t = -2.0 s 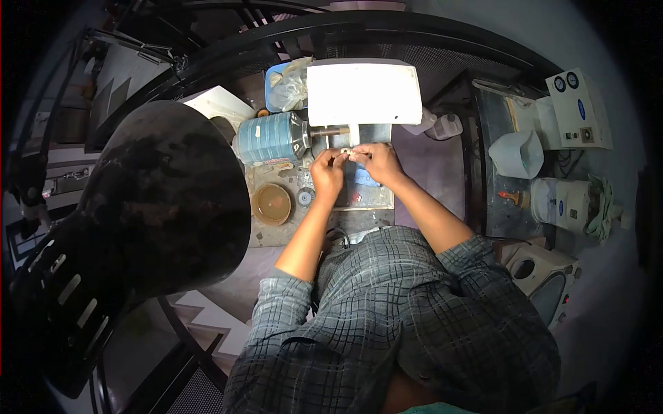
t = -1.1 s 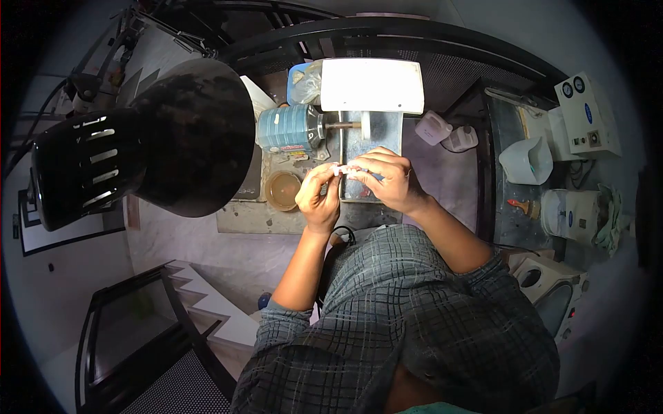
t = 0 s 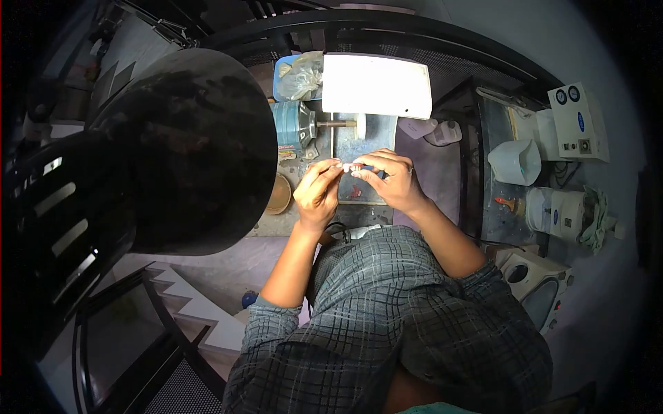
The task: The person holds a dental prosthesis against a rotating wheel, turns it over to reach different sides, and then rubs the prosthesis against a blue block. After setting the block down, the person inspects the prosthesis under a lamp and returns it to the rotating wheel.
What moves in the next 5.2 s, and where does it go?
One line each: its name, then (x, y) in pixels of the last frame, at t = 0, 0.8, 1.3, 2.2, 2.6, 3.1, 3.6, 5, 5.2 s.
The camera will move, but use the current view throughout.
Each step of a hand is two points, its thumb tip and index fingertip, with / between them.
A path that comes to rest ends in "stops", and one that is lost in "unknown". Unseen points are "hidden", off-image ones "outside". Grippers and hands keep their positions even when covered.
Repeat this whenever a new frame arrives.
pink dental prosthesis: (349, 167) (358, 147) (358, 144) (359, 144) (357, 144) (362, 145) (363, 143) (358, 149) (358, 146)
left hand: (340, 169)/(340, 164) (356, 142)/(355, 144) (354, 137)/(354, 142) (355, 139)/(354, 144) (354, 138)/(354, 143) (359, 144)/(359, 147) (358, 141)/(359, 144) (353, 139)/(353, 141) (354, 137)/(353, 140)
right hand: (361, 170)/(360, 159) (364, 145)/(363, 142) (363, 141)/(362, 141) (360, 140)/(361, 146) (359, 142)/(360, 144) (364, 144)/(365, 146) (366, 140)/(365, 140) stops

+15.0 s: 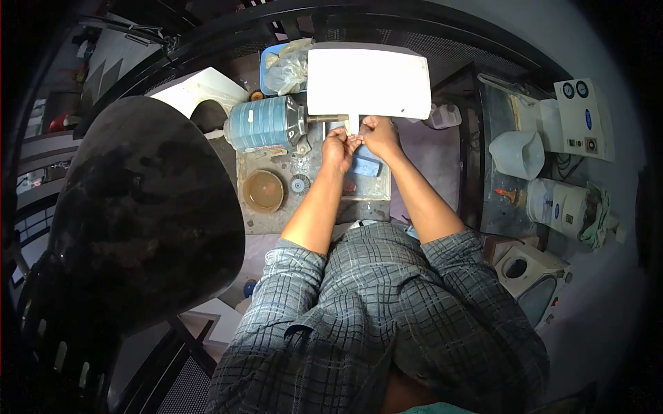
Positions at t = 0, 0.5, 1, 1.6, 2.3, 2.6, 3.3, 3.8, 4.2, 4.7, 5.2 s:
left hand: (343, 126)/(347, 125) (348, 133)/(353, 133) (350, 134)/(354, 131) (353, 136)/(354, 133) (343, 126)/(347, 124) (346, 127)/(350, 125) (344, 125)/(351, 125) (340, 127)/(344, 126) (340, 128)/(344, 127) (341, 122)/(346, 123) (342, 131)/(343, 129)
right hand: (365, 124)/(363, 126) (367, 137)/(367, 133) (368, 130)/(368, 130) (367, 140)/(368, 137) (362, 123)/(362, 123) (365, 123)/(364, 123) (365, 123)/(365, 124) (362, 132)/(362, 128) (365, 134)/(363, 130) (362, 128)/(361, 126) (366, 134)/(365, 131)

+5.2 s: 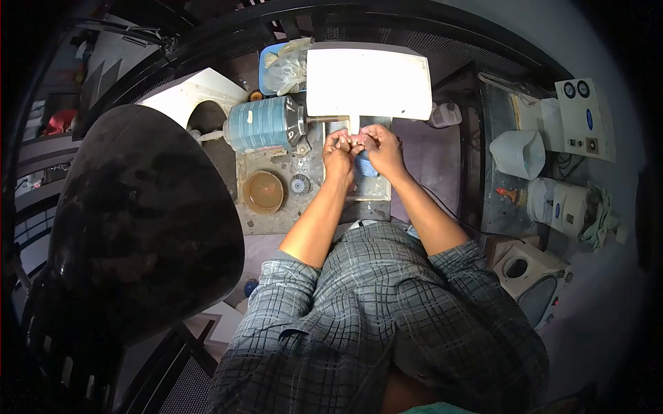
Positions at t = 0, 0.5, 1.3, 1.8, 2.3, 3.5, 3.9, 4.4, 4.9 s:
left hand: (342, 131)/(344, 129) (344, 128)/(349, 127) (341, 122)/(347, 120) (342, 125)/(348, 125) (349, 136)/(355, 135) (346, 131)/(350, 127) (340, 126)/(346, 126) (344, 132)/(350, 131) (354, 136)/(358, 135)

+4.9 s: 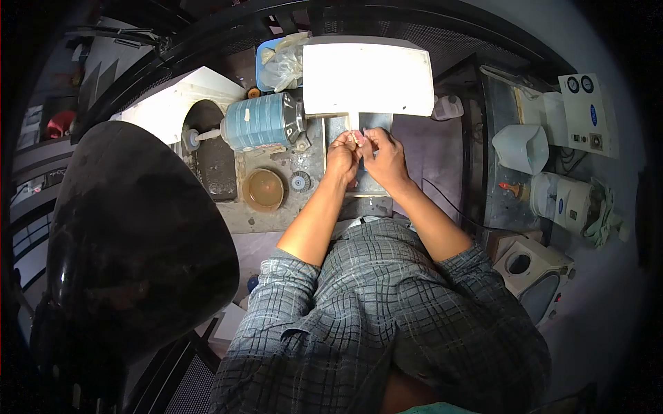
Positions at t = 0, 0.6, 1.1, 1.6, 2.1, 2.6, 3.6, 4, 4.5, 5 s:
left hand: (354, 132)/(358, 131) (342, 123)/(345, 122) (340, 123)/(346, 122) (342, 127)/(345, 125) (347, 130)/(349, 126) (351, 130)/(355, 128) (344, 123)/(350, 122) (343, 121)/(347, 120) stops
right hand: (368, 137)/(370, 132) (363, 124)/(362, 122) (362, 119)/(360, 117) (367, 132)/(365, 127) (369, 138)/(369, 132) (370, 135)/(371, 129) (365, 123)/(367, 119) (364, 120)/(365, 118) (364, 121)/(365, 118) (362, 125)/(362, 123)

